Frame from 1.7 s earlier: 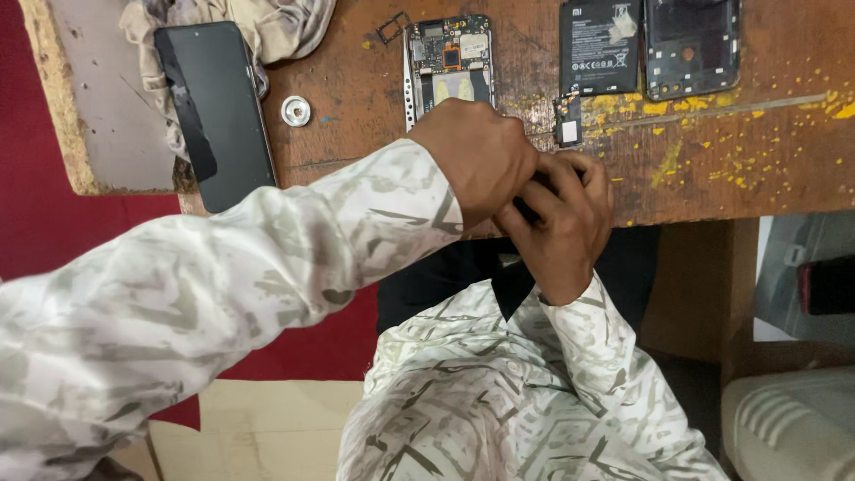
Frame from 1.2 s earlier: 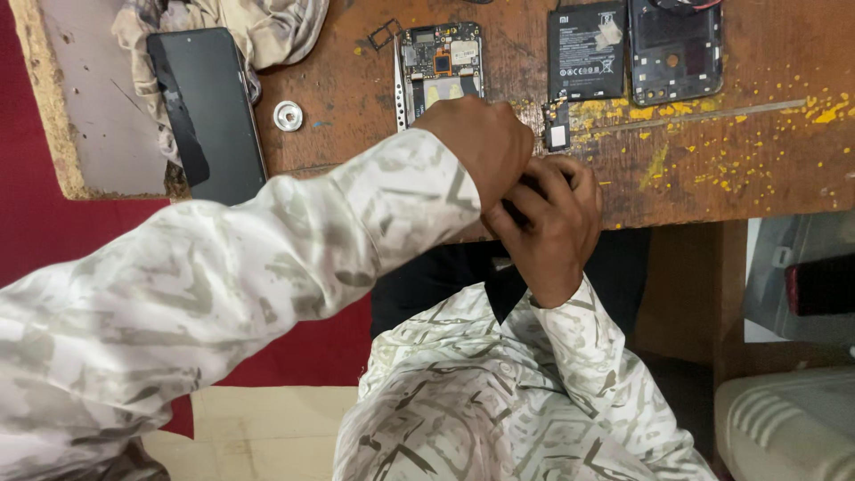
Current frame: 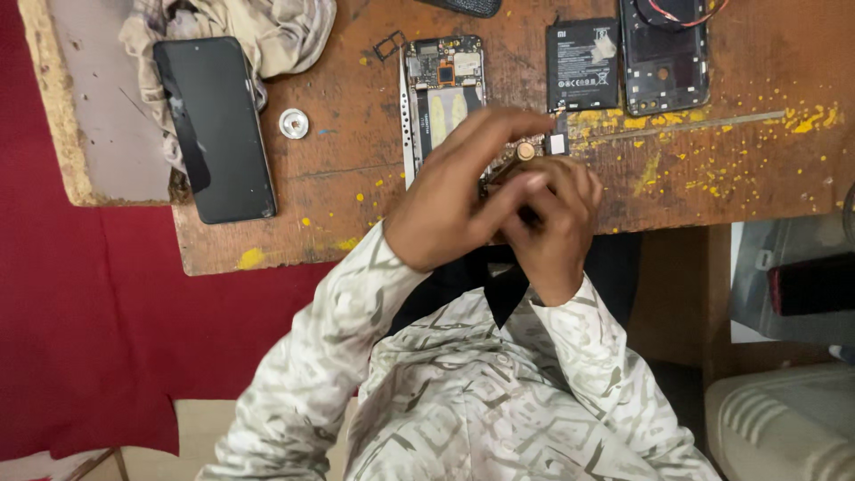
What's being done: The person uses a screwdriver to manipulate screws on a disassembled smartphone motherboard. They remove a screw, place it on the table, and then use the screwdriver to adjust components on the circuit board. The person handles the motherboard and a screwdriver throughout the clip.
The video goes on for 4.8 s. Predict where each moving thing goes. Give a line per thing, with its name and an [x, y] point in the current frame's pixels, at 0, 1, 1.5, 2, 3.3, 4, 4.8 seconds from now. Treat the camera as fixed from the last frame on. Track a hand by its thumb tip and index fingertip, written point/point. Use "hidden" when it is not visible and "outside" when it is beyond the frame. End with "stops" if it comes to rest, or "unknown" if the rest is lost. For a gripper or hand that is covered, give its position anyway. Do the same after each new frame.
disassembled smartphone with exposed circuit board: [445, 110] [445, 110] [445, 110] [445, 110] [445, 110] [445, 110] [492, 78]
copper precision screwdriver: [508, 166] [481, 164] [466, 161] [455, 154] [339, 122] [321, 127] [324, 138]
left hand: [531, 174]/[540, 119] [478, 181]/[468, 159] [477, 171]/[442, 142] [470, 165]/[425, 141] [342, 125]/[290, 125] [328, 131]/[277, 133] [333, 145]/[272, 133]
right hand: [500, 198]/[510, 182] [490, 194]/[492, 179] [490, 192]/[490, 179] [490, 190]/[492, 177] [499, 191]/[489, 144] [475, 142]/[408, 127] [462, 155]/[426, 53]

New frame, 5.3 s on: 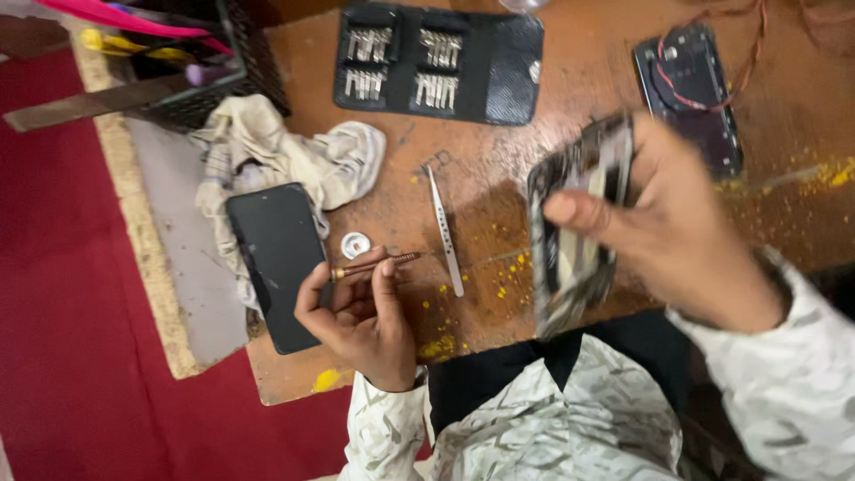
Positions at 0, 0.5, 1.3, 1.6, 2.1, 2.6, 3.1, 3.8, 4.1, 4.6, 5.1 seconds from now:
disassembled smartphone with exposed circuit board: [581, 224] [600, 318] [612, 324] [615, 332] [621, 355] [610, 356] [560, 384] [616, 394] [633, 410] [631, 409] [625, 405]
copper precision screwdriver: [377, 265] [463, 236] [475, 225] [490, 213] [574, 223] stops
left hand: [381, 269]/[328, 266] [469, 243]/[418, 226] [485, 227]/[473, 231] [513, 233]/[503, 222] [569, 298]/[583, 283] [545, 303]/[560, 280] [501, 336]/[515, 323] [558, 343]/[569, 322] [563, 357]/[581, 340] [570, 366]/[578, 340] [559, 359]/[570, 342]
right hand: [561, 212]/[578, 166] [609, 271]/[607, 245] [617, 272]/[612, 252] [617, 280]/[612, 261] [610, 319]/[612, 292] [593, 319]/[596, 292] [539, 352]/[542, 331] [598, 353]/[595, 330] [610, 370]/[607, 345] [605, 374]/[610, 348] [597, 366]/[598, 345]

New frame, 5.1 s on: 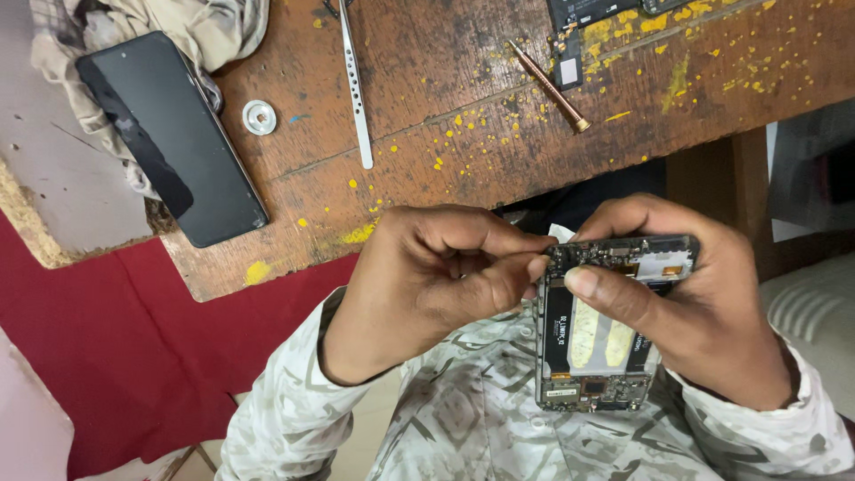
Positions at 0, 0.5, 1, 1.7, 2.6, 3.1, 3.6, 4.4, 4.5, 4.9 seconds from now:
disassembled smartphone with exposed circuit board: [608, 323] [596, 308] [638, 274] [616, 270] [519, 205] [524, 190] [557, 217] [592, 224] [600, 214] [599, 189]
copper precision screwdriver: [549, 86] [549, 86] [553, 70] [485, 106] [214, 148] [219, 121] [235, 112] [275, 155] [382, 183] [542, 107]
left hand: [527, 277]/[543, 253] [517, 234]/[528, 213] [576, 146]/[601, 90] [491, 151]/[507, 105] [247, 138]/[179, 176] [248, 122]/[172, 143] [255, 114]/[188, 131] [302, 142]/[210, 154] [409, 171]/[375, 161] [551, 149]/[556, 144]
right hand: [577, 279]/[580, 252] [579, 256]/[579, 241] [655, 213]/[649, 208] [633, 206]/[628, 202] [508, 138]/[510, 129] [521, 141]/[519, 120] [607, 208]/[586, 191] [656, 189]/[627, 171] [653, 171]/[627, 152] [645, 113]/[618, 105]

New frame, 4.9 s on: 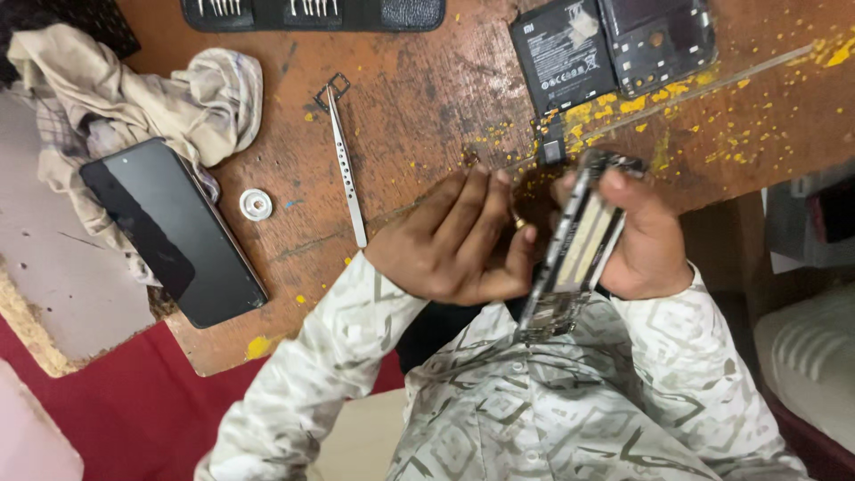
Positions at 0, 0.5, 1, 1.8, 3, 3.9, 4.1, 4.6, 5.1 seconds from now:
disassembled smartphone with exposed circuit board: [580, 246] [580, 245] [580, 246] [579, 244] [544, 236] stops
copper precision screwdriver: [497, 194] [492, 167] [491, 166] [496, 167] [435, 119] [439, 116] [435, 111] stops
left hand: [514, 225]/[514, 224] [520, 219]/[513, 211] [513, 214]/[511, 209] [517, 214]/[513, 210] [436, 128]/[398, 107] [436, 124]/[397, 98] stops
right hand: [614, 176]/[590, 168] [610, 176]/[586, 171] [608, 176]/[589, 170] [608, 178]/[589, 165] [552, 179]/[536, 174] stops

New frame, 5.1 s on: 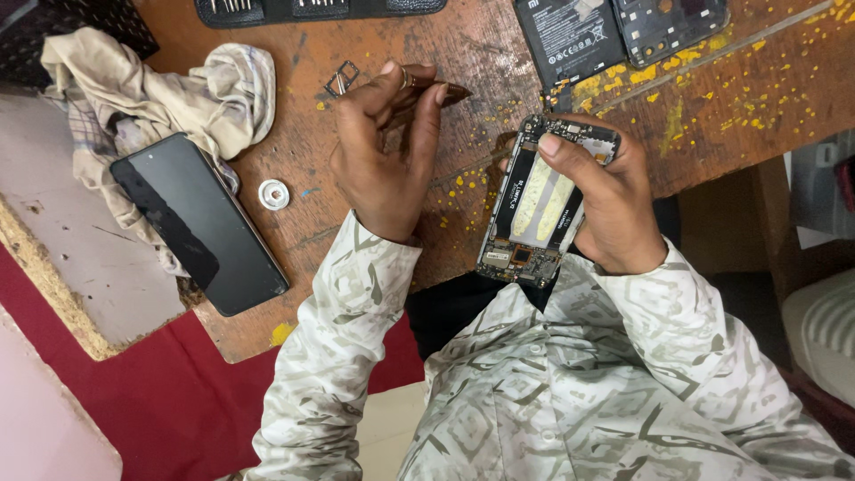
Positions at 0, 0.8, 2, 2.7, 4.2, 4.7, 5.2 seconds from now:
copper precision screwdriver: [433, 84] [446, 109] [451, 98] [451, 101] [455, 119] [452, 158] [515, 191]
left hand: [436, 94]/[396, 74] [430, 129]/[367, 110] [439, 112]/[386, 90] [437, 112]/[386, 92] [440, 130]/[383, 114] [445, 168]/[381, 146] [531, 191]/[493, 221]
right hand: [548, 145]/[533, 142] [551, 134]/[533, 124] [547, 137]/[526, 128] [549, 139]/[529, 130] [535, 147]/[524, 138] [536, 146]/[529, 137] [541, 144]/[535, 131]

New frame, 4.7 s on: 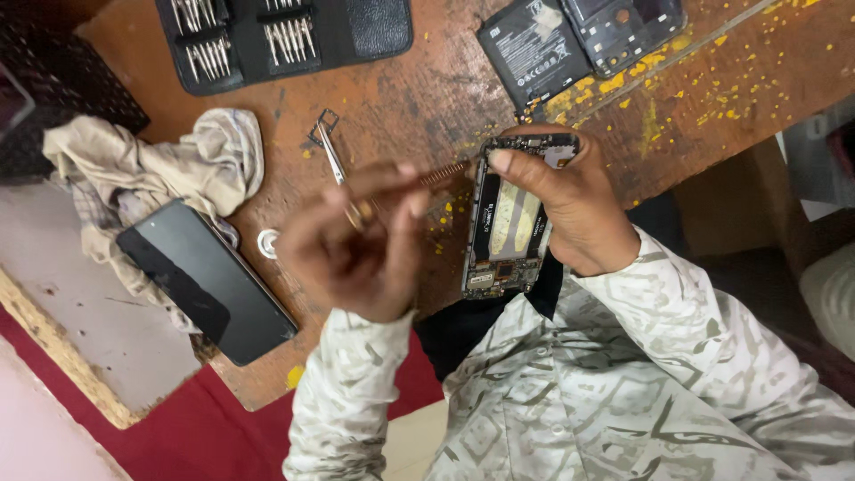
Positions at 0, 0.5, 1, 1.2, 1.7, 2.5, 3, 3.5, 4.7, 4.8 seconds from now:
copper precision screwdriver: [412, 188] [473, 213] [479, 214] [479, 214] [480, 214] [480, 213] [477, 213] [475, 209] [474, 191] [474, 187]
left hand: [409, 197]/[337, 188] [493, 209]/[451, 246] [494, 211]/[456, 250] [492, 217]/[458, 250] [496, 215]/[457, 246] [496, 211]/[460, 246] [492, 210]/[455, 246] [491, 209]/[452, 245] [473, 206]/[456, 224] [473, 203]/[459, 215]

